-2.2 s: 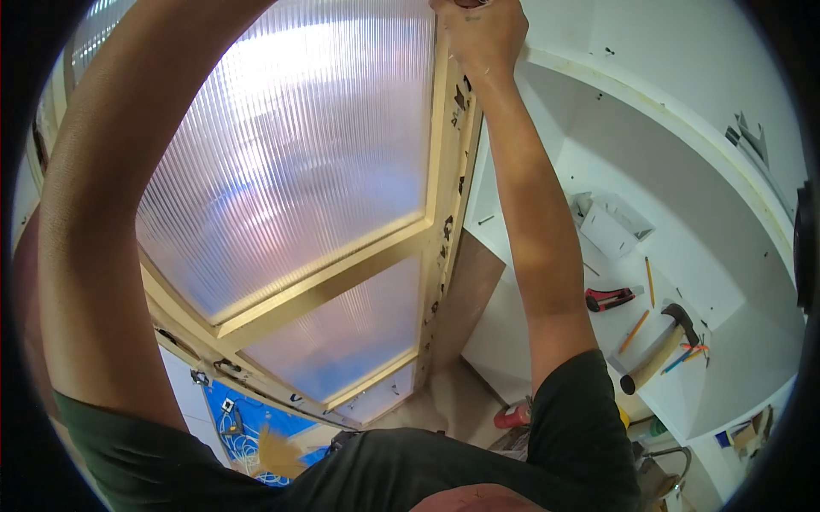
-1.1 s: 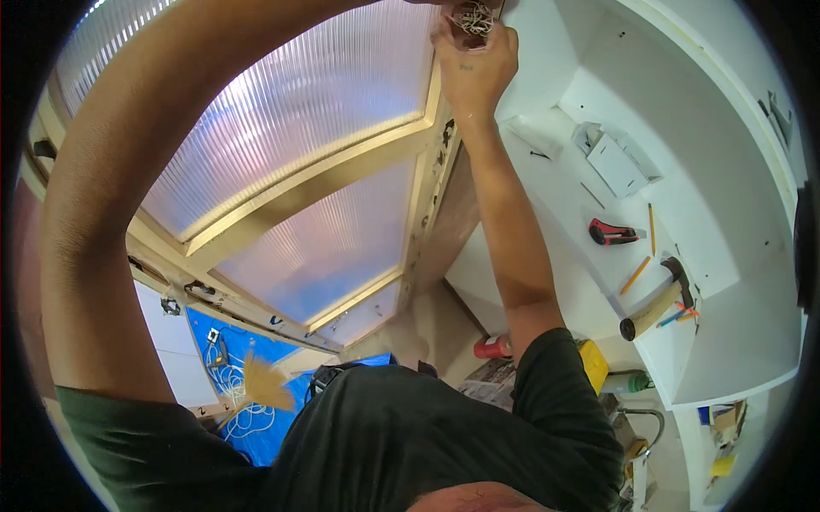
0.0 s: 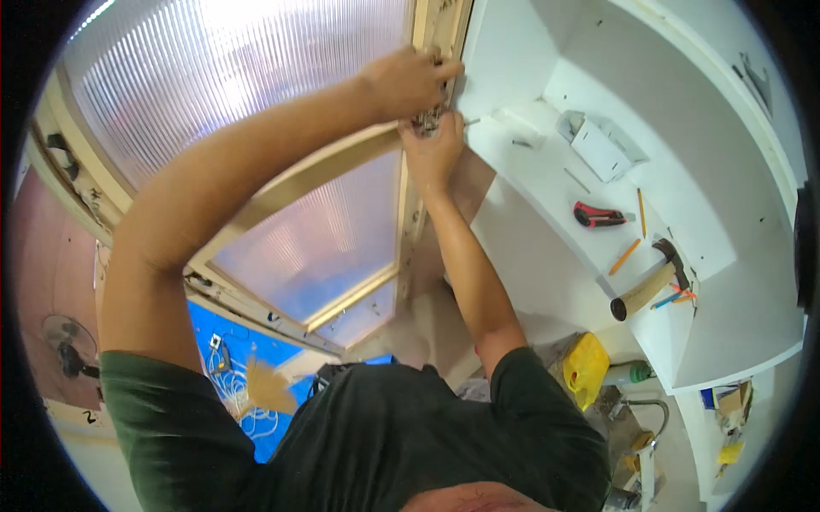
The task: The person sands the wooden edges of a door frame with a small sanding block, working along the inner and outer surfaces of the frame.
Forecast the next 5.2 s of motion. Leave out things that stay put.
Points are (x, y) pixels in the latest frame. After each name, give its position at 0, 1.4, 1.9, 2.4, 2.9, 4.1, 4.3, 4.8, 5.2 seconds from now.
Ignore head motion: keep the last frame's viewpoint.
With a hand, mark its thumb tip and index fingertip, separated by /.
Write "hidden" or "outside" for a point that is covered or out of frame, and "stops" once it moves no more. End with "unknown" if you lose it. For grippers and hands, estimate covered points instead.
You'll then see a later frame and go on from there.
small wooden hand plane: (428, 115) (345, 338) (363, 328) (358, 326) (357, 330) (342, 353) (347, 356) (347, 359) (353, 359)
left hand: (423, 102)/(421, 97) (343, 323)/(348, 340) (367, 319)/(363, 337) (360, 320)/(359, 337) (359, 324)/(356, 341) (345, 344)/(344, 357) (349, 349)/(349, 361) (350, 350)/(350, 369) (356, 352)/(355, 372)
right hand: (402, 122)/(429, 114) (444, 54)/(461, 38) (428, 46)/(445, 12) (447, 5)/outside outside outside outside (431, 6)/outside (405, 14)/outside

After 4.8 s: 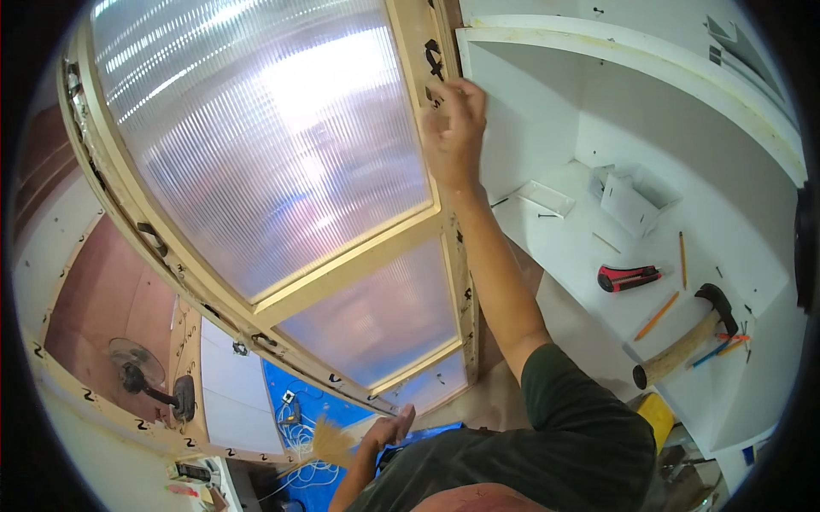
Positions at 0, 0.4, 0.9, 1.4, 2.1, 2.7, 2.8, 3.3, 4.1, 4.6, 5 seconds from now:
small wooden hand plane: (402, 422) (408, 423) (413, 418) (432, 343) (413, 403) (404, 322) (400, 305) (401, 220) (448, 171) (452, 207) (450, 216)
left hand: (406, 414)/(405, 431) (411, 416)/(410, 434) (409, 419)/(413, 425) (438, 368)/(420, 337) (407, 412)/(401, 397) (410, 338)/(391, 312) (404, 319)/(386, 294) (386, 216)/(406, 196) (439, 156)/(444, 150) (452, 202)/(450, 184) (440, 213)/(454, 199)
right hand: (424, 108)/(431, 90) (411, 115)/(412, 94) (404, 85)/(407, 63) (451, 344)/(433, 311) (493, 319)/(491, 310) (444, 271)/(445, 253) (443, 253)/(447, 232) (429, 229)/(447, 194) (426, 180)/(447, 166) (432, 209)/(453, 205) (438, 224)/(453, 215)

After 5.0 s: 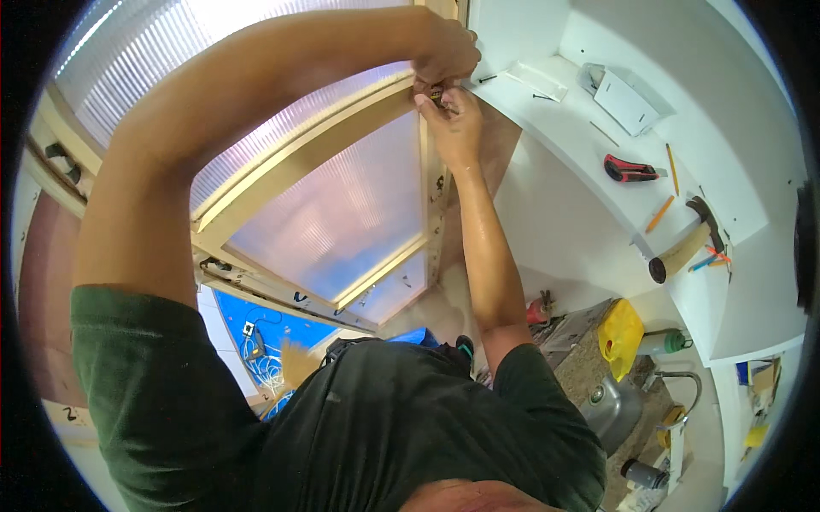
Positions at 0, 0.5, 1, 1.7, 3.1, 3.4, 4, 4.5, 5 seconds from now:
small wooden hand plane: (436, 90) (450, 23) (450, 63) (471, 39) (457, 69) outside (444, 46) (446, 82) (400, 215)
left hand: (426, 84)/(442, 71) (433, 31)/(445, 8) (449, 63)/(446, 43) (456, 46)/(462, 23) (440, 76)/(456, 62) outside (447, 39)/(447, 25) (426, 81)/(447, 66) (385, 232)/(387, 205)
right hand: (421, 99)/(437, 90) (434, 41)/(459, 31) (426, 75)/(446, 71) (457, 58)/(479, 53) (440, 89)/(462, 89) (426, 1)/outside (422, 57)/(450, 45) (429, 97)/(452, 91) (443, 210)/(440, 195)

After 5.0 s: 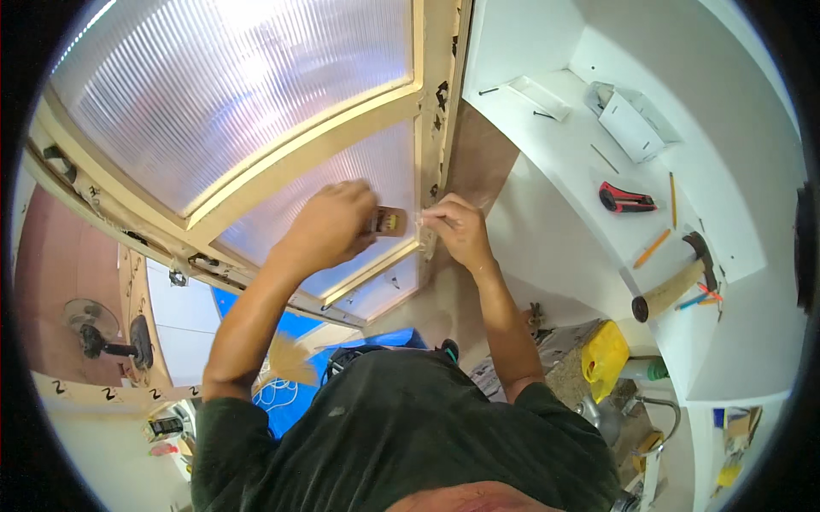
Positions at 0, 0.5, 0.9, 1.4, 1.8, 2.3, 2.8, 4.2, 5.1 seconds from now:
small wooden hand plane: (383, 221) (367, 294) (361, 146) (363, 120) (391, 111) (429, 91) (350, 128) (375, 138) (397, 108)
left hand: (367, 237)/(371, 211) (360, 292)/(368, 283) (352, 169)/(345, 129) (351, 138)/(354, 104) (378, 127)/(384, 96) (414, 110)/(427, 83) (336, 150)/(337, 116) (360, 154)/(366, 122) (382, 127)/(386, 97)
right hand: (429, 218)/(426, 204) (396, 112)/(415, 75) (414, 104)/(422, 97) (373, 145)/(380, 100) (401, 121)/(401, 89) (433, 113)/(435, 78) (390, 132)/(444, 86) (406, 138)/(456, 94) (395, 116)/(458, 84)

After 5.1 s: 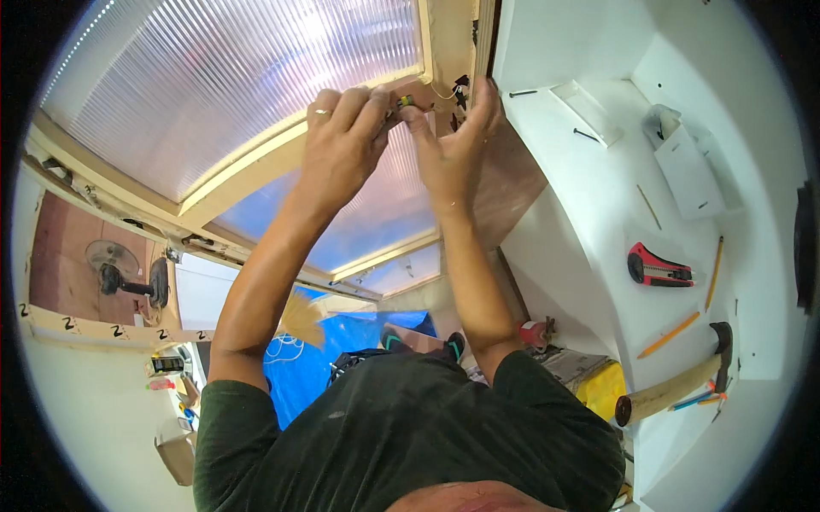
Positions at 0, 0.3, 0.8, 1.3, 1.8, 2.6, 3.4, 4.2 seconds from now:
small wooden hand plane: (401, 104) (417, 96) (339, 168) (329, 131) (386, 107) (444, 95) (432, 31) (441, 143)
left hand: (383, 124)/(386, 91) (396, 120)/(404, 89) (325, 185)/(320, 152) (323, 152)/(311, 118) (369, 130)/(371, 93) (415, 119)/(439, 88) (418, 9)/(431, 12) (433, 140)/(444, 129)
right hand: (397, 114)/(483, 79) (418, 105)/(487, 79) (370, 181)/(448, 115) (411, 98)/(424, 85) (443, 89)/(447, 88) (475, 99)/(477, 102) (406, 58)/(457, 29) (411, 149)/(438, 135)

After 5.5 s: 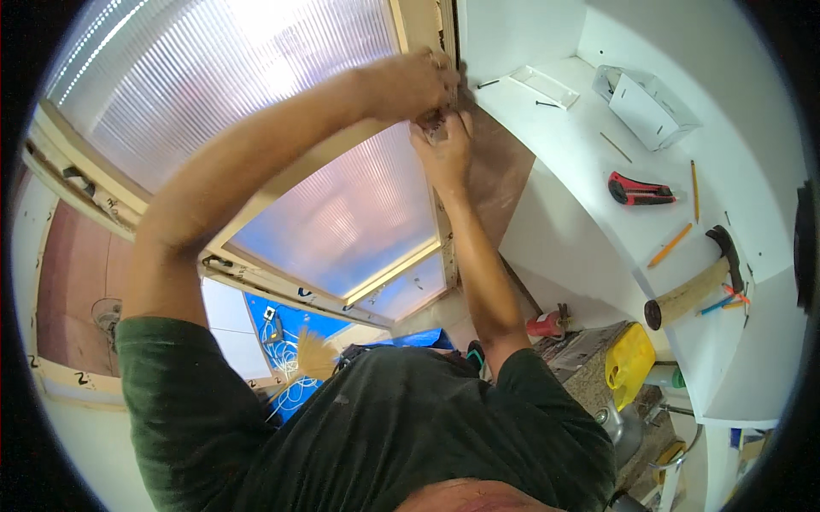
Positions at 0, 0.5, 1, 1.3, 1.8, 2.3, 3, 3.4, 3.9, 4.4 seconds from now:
small wooden hand plane: (434, 118) (367, 164) (338, 144) (347, 135) (400, 107) (409, 121) (415, 56) (432, 97) (398, 177) (357, 127)
left hand: (423, 111)/(434, 103) (358, 185)/(356, 151) (338, 161)/(321, 131) (344, 153)/(330, 124) (385, 130)/(379, 98) (392, 137)/(395, 111) (406, 42)/(403, 38) (420, 84)/(424, 77) (383, 192)/(394, 168) (357, 147)/(341, 118)
right hand: (410, 132)/(433, 113) (423, 136)/(434, 117) (409, 90)/(420, 89) (384, 128)/(399, 91) (405, 119)/(412, 86) (417, 137)/(427, 106) (404, 78)/(431, 62) (413, 114)/(433, 101) (407, 196)/(416, 166) (403, 104)/(407, 91)

